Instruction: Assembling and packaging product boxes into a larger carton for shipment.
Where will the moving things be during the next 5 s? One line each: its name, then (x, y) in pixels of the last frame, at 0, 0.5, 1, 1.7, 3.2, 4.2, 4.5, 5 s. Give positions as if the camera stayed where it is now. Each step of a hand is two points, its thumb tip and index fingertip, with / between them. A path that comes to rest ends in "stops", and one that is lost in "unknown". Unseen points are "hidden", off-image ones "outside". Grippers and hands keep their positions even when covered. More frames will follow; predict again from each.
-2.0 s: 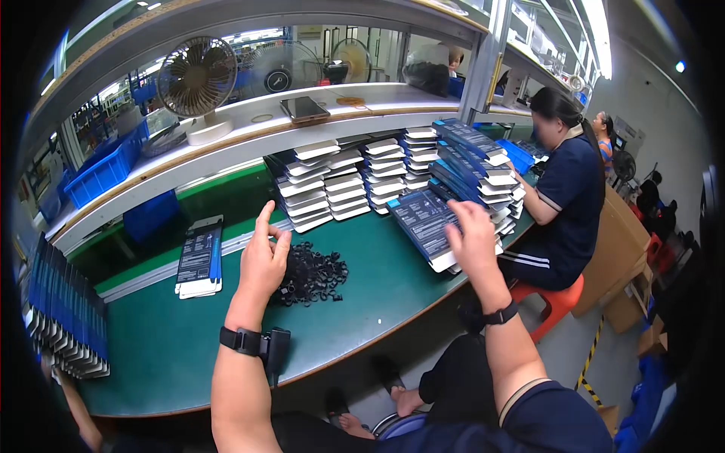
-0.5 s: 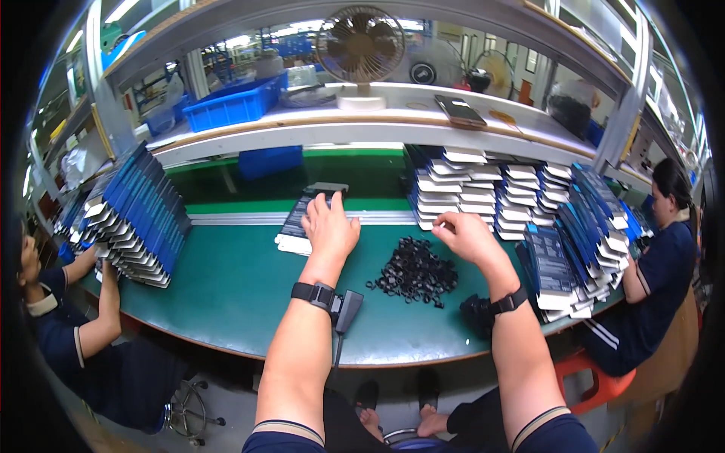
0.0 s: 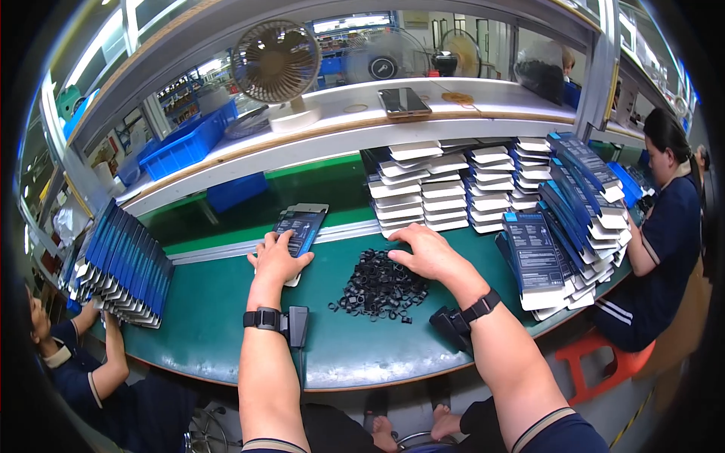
dark blue printed product box: (296, 238) (307, 247) (306, 242) (311, 209) (464, 209) (367, 233) (304, 203) (342, 223)
left hand: (311, 259)/(287, 232) (305, 278)/(293, 241) (315, 274)/(287, 232) (276, 242)/(278, 230) (375, 255)/(380, 238) (301, 218)/(311, 204) (241, 213)/(258, 201) (263, 213)/(282, 201)
right hand: (392, 253)/(395, 238) (391, 257)/(391, 241) (390, 259)/(388, 243) (388, 258)/(387, 242) (486, 203)/(436, 156) (385, 238)/(392, 192) (409, 215)/(406, 215) (392, 256)/(392, 245)

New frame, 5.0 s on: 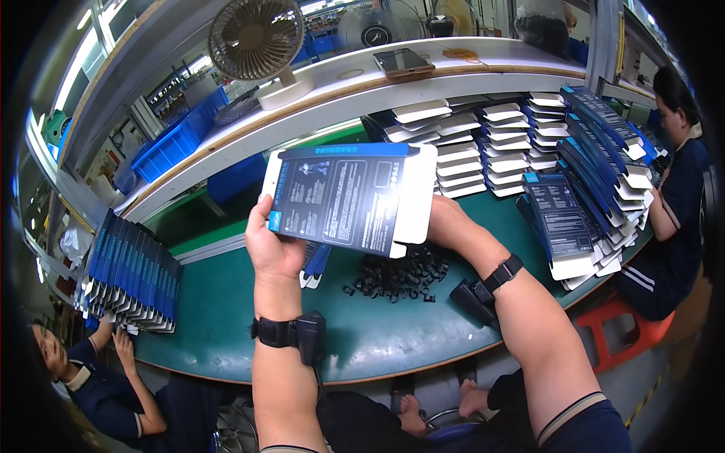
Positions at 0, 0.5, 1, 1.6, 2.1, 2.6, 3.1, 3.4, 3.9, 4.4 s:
dark blue printed product box: (349, 197) (381, 244) (396, 213) (425, 213) (433, 215) (435, 215) (437, 216) (439, 217) (437, 216) (431, 220)
small black plastic hang hook: hidden hidden (435, 165) (391, 198) (388, 207) (391, 206) (392, 208) (395, 208) (396, 207) (380, 209)
left hand: (264, 196)/(283, 181) (307, 202)/(323, 187) (332, 197)/(350, 196) (376, 221)/(378, 201) (388, 228)/(384, 203) (395, 230)/(388, 207) (397, 231)/(389, 209) (397, 235)/(390, 209) (382, 219)/(392, 205) (381, 221)/(382, 210)
right hand: (408, 227)/(407, 216) (418, 207)/(412, 198) (443, 167)/(436, 159) (402, 201)/(402, 193) (396, 211)/(397, 199) (401, 206)/(407, 201) (401, 208)/(405, 203) (403, 207)/(408, 205) (404, 209)/(411, 207) (394, 220)/(400, 213)

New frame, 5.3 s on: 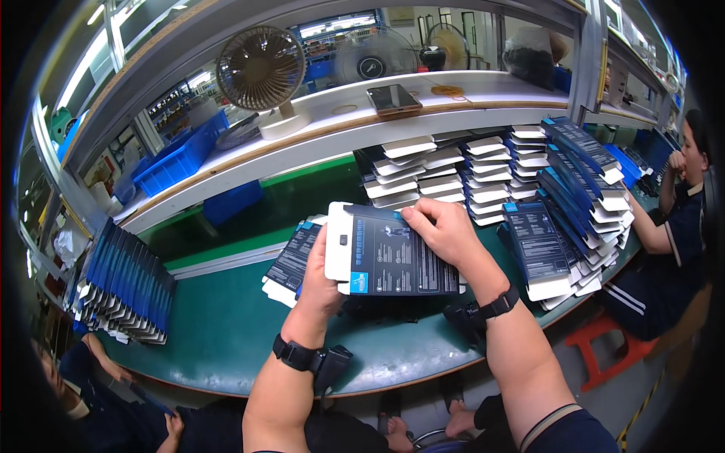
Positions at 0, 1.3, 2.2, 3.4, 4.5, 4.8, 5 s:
dark blue printed product box: (394, 251) (351, 261) (345, 259) (365, 274) (381, 294) (382, 306) (386, 315)
small black plastic hang hook: (343, 239) (331, 191) (317, 193) (356, 210) (351, 224) hidden hidden
left hand: (352, 241)/(351, 222) (307, 262)/(366, 208) (310, 229)/(349, 205) (337, 226)/(337, 214) (326, 223)/(334, 205) (354, 235)/(341, 200) (373, 250)/(358, 204)
right hand: (403, 213)/(415, 223) (370, 238)/(363, 252) (369, 245)/(360, 263) (385, 228)/(388, 209) (388, 227)/(386, 215) (387, 226)/(385, 229) (385, 249)/(389, 252)

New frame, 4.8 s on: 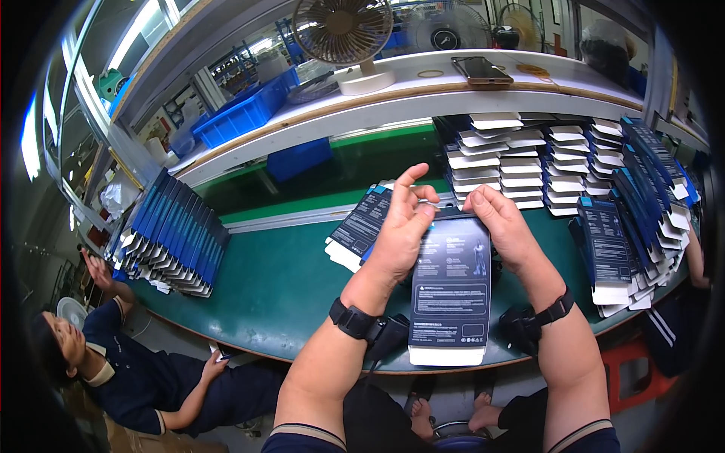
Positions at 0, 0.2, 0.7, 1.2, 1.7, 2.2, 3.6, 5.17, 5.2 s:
dark blue printed product box: (451, 283) (453, 294) (455, 309) (477, 230) (438, 217) (422, 222) (421, 220) (451, 216) (450, 218)
left hand: (434, 204)/(422, 166) (452, 223)/(440, 172) (465, 236)/(460, 181) (439, 202)/(425, 173) (466, 250)/(457, 176) (456, 247)/(463, 182) (442, 244)/(461, 184) (433, 206)/(412, 162) (434, 207)/(416, 163)
right hand: (468, 200)/(465, 202) (463, 224)/(465, 228) (461, 239)/(466, 225) (508, 181)/(512, 165) (488, 183)/(496, 167) (474, 193)/(474, 178) (478, 192)/(468, 186) (495, 179)/(500, 154) (497, 178)/(500, 157)

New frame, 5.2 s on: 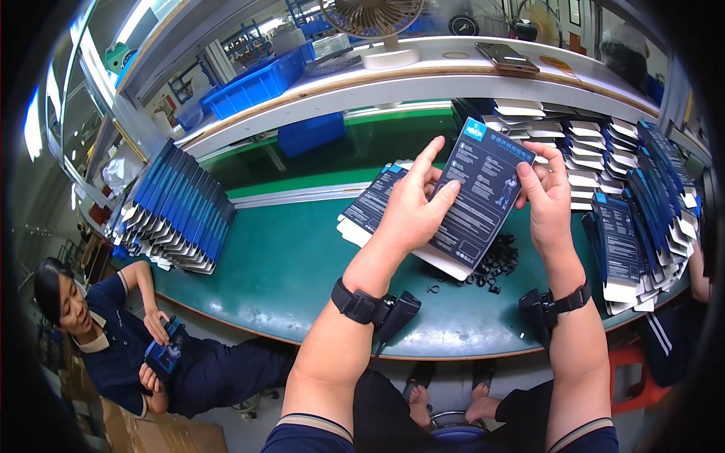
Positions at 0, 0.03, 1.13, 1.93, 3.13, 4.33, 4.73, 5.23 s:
dark blue printed product box: (473, 198) (473, 200) (564, 213) (617, 221) stops
dark blue printed product box: (373, 204) (373, 204) hidden (383, 201) (469, 198) (448, 166) (461, 178) (489, 192)
left hand: (455, 187)/(435, 141) (457, 188)/(439, 142) (457, 175)/(433, 139) (422, 201)/(403, 164) (473, 224)/(439, 160) (349, 149)/(373, 138) (364, 151)/(388, 140) (416, 157)/(426, 155)
right hand: (520, 165)/(524, 141) (521, 164)/(524, 143) (553, 254)/(570, 195) (487, 227)/(489, 205) (487, 184)/(478, 180) (498, 215)/(491, 204) (500, 207)/(498, 197) (532, 163)/(529, 151)

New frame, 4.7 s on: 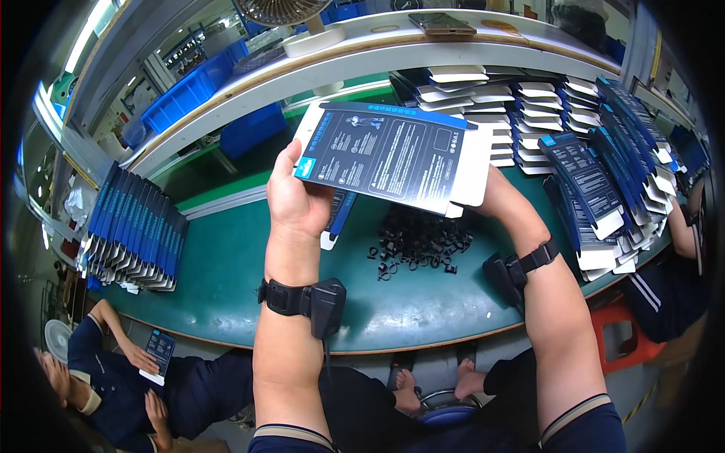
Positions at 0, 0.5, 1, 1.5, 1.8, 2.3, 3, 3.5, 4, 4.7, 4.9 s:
dark blue printed product box: (392, 156) (416, 167) (445, 188) (458, 189) (463, 190) (461, 198) (457, 204) (447, 199) (426, 209) (407, 191) (411, 194)
small black plastic hang hook: hidden (468, 119) (424, 158) (423, 162) (422, 165) (420, 169) (417, 175) (400, 164) (377, 159) (405, 103) (402, 108)
left hand: (292, 142)/(317, 127) (342, 140)/(356, 136) (411, 169)/(401, 152) (431, 186)/(415, 159) (429, 191)/(419, 160) (414, 175)/(422, 161) (413, 179)/(410, 172) (404, 179)/(397, 156) (391, 180)/(392, 162) (344, 144)/(411, 145) (339, 145)/(411, 144)
right hand: (450, 181)/(447, 170) (477, 130)/(472, 118) (430, 164)/(434, 157) (432, 165)/(438, 160) (435, 165)/(444, 161) (438, 168)/(447, 166) (445, 152)/(443, 154) (444, 167)/(448, 169) (431, 171)/(437, 167) (440, 144)/(428, 147) (439, 148)/(424, 150)

